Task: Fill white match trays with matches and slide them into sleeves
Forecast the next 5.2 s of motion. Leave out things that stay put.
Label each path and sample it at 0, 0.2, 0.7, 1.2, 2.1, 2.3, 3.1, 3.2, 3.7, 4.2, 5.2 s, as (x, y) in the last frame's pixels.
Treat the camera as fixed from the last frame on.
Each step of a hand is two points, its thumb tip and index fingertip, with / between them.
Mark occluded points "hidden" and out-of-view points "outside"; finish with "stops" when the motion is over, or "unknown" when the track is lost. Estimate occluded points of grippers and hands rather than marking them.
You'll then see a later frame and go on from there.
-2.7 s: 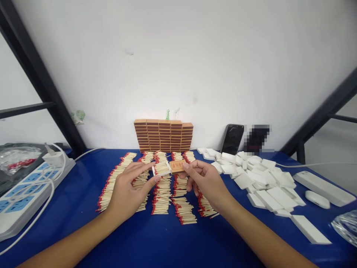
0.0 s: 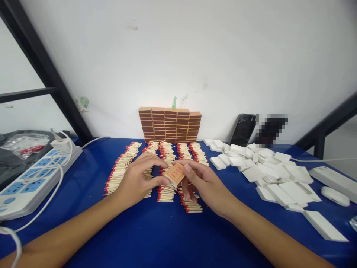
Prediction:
orange matchbox sleeve: (176, 173) (176, 174) (168, 161) (153, 149) (138, 137) stops
white match tray: (218, 163) (218, 163) (218, 163) (218, 163) (218, 163) (218, 163) (218, 163) (218, 163) (216, 161) (181, 170) (169, 174)
left hand: (172, 183)/(168, 168) (171, 179)/(168, 168) (165, 168)/(163, 154) unknown
right hand: (182, 164)/(170, 166) (181, 164)/(172, 167) (181, 165)/(178, 157) (188, 155)/(185, 162) (185, 160)/(185, 170) (187, 158)/(187, 168) (207, 136)/(206, 144) (212, 133)/(211, 140) (218, 164)/(221, 167) (189, 175)/(191, 179) (193, 191)/(194, 194)

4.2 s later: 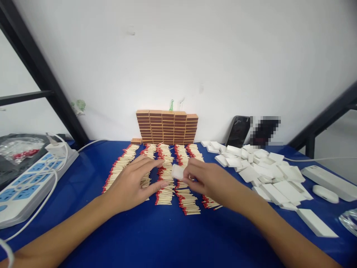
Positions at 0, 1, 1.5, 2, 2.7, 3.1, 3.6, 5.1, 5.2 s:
white match tray: (179, 173) (167, 177) (167, 178) (168, 180) (171, 186) (172, 186) (173, 185) (169, 177) (169, 178)
small bunch of red-tipped matches: hidden hidden (184, 191) (184, 183) (173, 188) (173, 189) (173, 190) hidden hidden
left hand: (163, 183)/(166, 163) (164, 184)/(164, 171) (163, 187)/(163, 172) (165, 189)/(164, 174) (169, 197)/(170, 177) (170, 197)/(170, 177) (170, 199)/(172, 178) (165, 186)/(165, 171) (165, 187)/(165, 171)
right hand: (187, 178)/(189, 182) (191, 194)/(192, 196) (188, 191)/(193, 193) (187, 182)/(191, 187) (177, 188)/(180, 191) (177, 188)/(179, 190) (178, 188)/(180, 188) (194, 195)/(197, 197) (194, 195)/(196, 197)

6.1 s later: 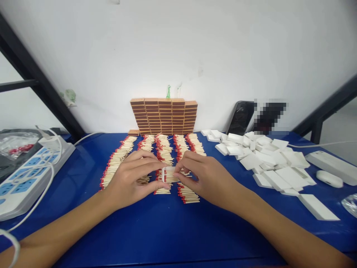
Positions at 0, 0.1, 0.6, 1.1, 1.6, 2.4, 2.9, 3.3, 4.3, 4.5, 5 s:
white match tray: (170, 175) (169, 174) (166, 167) (167, 169) (166, 169) (167, 169) (166, 168) (167, 169) (168, 169) (170, 173) (170, 174)
small bunch of red-tipped matches: hidden hidden hidden hidden hidden hidden (179, 181) (180, 180) (180, 169) (172, 170) (171, 174)
left hand: (168, 187)/(168, 167) (167, 187)/(168, 166) (163, 177)/(162, 160) (164, 179)/(164, 162) (164, 179)/(164, 162) (165, 179)/(164, 162) (164, 178)/(164, 161) (164, 179)/(164, 162) (167, 180)/(165, 162) (169, 185)/(169, 166) (169, 186)/(170, 166)
right hand: (177, 173)/(177, 174) (177, 173)/(177, 174) (187, 177)/(188, 180) (189, 179)/(194, 182) (189, 180)/(193, 183) (185, 173)/(190, 177) (184, 180)/(184, 182) (186, 180)/(188, 184) (184, 170)/(188, 174) (179, 169)/(182, 171) (177, 169)/(179, 170)

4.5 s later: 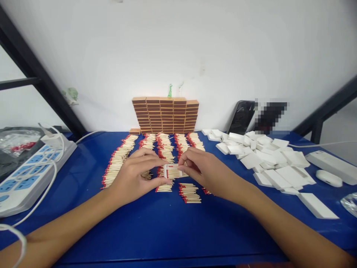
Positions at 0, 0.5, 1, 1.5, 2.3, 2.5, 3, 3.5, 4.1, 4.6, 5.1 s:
white match tray: (172, 171) (172, 172) (172, 173) (171, 168) (168, 164) (168, 164) (169, 166) (170, 170) (168, 164) (168, 165) (171, 170)
small bunch of red-tipped matches: hidden hidden hidden hidden (181, 176) (181, 177) (175, 168) (172, 172) hidden hidden hidden
left hand: (171, 183)/(171, 164) (171, 183)/(172, 164) (171, 184)/(172, 164) (169, 180)/(168, 161) (166, 174)/(164, 159) (166, 175)/(164, 159) (168, 178)/(166, 160) (169, 182)/(169, 162) (166, 174)/(164, 158) (166, 175)/(165, 159) (170, 182)/(170, 162)
right hand: (181, 167)/(184, 170) (179, 167)/(181, 169) (176, 171)/(179, 171) (180, 167)/(181, 168) (187, 176)/(189, 180) (187, 177)/(190, 182) (181, 168)/(185, 172) (178, 171)/(177, 173) (193, 183)/(192, 185) (188, 176)/(192, 180) (178, 170)/(178, 172)

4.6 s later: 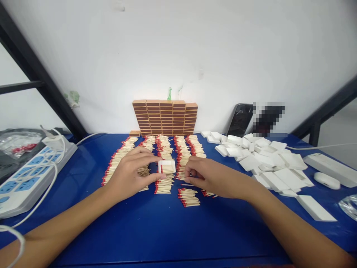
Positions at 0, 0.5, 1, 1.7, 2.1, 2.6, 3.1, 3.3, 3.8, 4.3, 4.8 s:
white match tray: (167, 167) (170, 172) (169, 170) (168, 168) (167, 168) (167, 167) (167, 168) (167, 168) (170, 173) (168, 168) (167, 167)
left hand: (165, 177)/(164, 161) (169, 183)/(169, 164) (168, 180)/(166, 163) (165, 178)/(165, 162) (165, 178)/(164, 162) (165, 178)/(164, 161) (165, 178)/(164, 162) (165, 179)/(165, 162) (170, 184)/(171, 166) (166, 178)/(165, 163) (166, 177)/(164, 162)
right hand: (187, 178)/(191, 182) (177, 172)/(177, 174) (184, 170)/(186, 173) (189, 181)/(188, 182) (187, 178)/(191, 183) (190, 181)/(195, 184) (189, 184)/(195, 185) (189, 182)/(194, 185) (174, 172)/(175, 173) (188, 169)/(188, 173) (190, 175)/(194, 180)

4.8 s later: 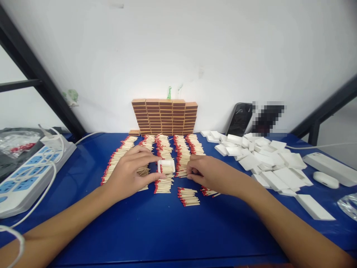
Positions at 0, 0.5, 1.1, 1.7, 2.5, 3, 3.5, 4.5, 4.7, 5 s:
right hand: (190, 174)/(193, 179) (185, 175)/(187, 178) (178, 170)/(180, 173) (188, 171)/(187, 175) (186, 175)/(186, 177) (187, 175)/(188, 180) (186, 178)/(190, 182) (188, 163)/(188, 166) (188, 173)/(187, 174) (187, 174)/(186, 177)

